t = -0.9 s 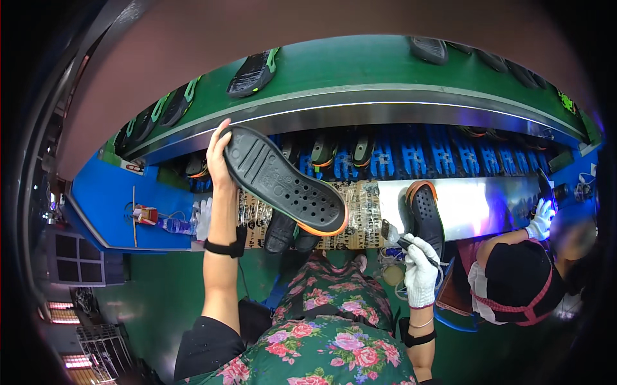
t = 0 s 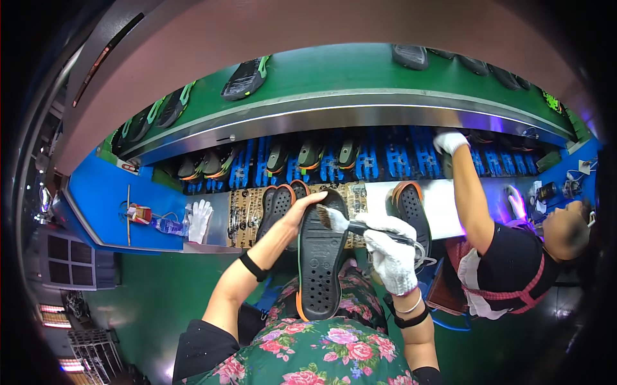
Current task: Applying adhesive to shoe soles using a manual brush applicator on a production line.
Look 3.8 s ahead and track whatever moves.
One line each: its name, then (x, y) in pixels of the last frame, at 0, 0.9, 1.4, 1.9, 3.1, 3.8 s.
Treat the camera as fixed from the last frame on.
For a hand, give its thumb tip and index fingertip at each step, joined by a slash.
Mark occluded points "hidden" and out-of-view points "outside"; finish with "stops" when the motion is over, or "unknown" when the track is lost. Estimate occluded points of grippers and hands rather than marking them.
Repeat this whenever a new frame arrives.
black shoe sole with orange and green trim: (321, 255) (320, 215) (328, 219) (329, 193) (321, 193) (311, 179)
adhesive brush applicator with feed tube: (359, 228) (329, 183) (344, 179) (318, 185) (332, 207) (328, 216)
left hand: (322, 188)/(334, 200) (283, 190)/(331, 187) (287, 200)/(330, 194) (283, 196)/(331, 195) (285, 178)/(344, 192) (291, 171)/(336, 186)
right hand: (370, 238)/(369, 218) (335, 205)/(332, 192) (340, 211)/(336, 185) (313, 221)/(308, 197) (338, 233)/(334, 220) (331, 246)/(330, 229)

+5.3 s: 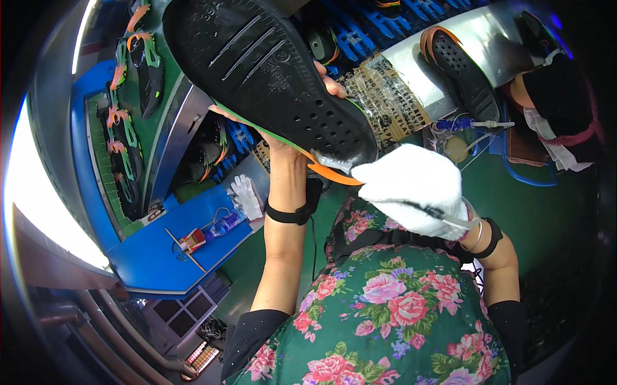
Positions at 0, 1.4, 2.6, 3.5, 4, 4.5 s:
black shoe sole with orange and green trim: (280, 89) (307, 80) (360, 101) (390, 122) (376, 126) (371, 104)
adhesive brush applicator with feed tube: (355, 171) (371, 171) (369, 209) (364, 203) (411, 133) (411, 148)
left hand: (233, 103)/(309, 65) (237, 103)/(333, 57) (264, 63)/(378, 52) (376, 68)/(390, 84) (351, 110)/(374, 110) (308, 122)/(363, 104)
right hand: (376, 198)/(365, 185) (393, 201)/(389, 196) (397, 226)/(385, 225) (391, 217)/(370, 215) (417, 157)/(407, 141) (426, 173)/(425, 159)

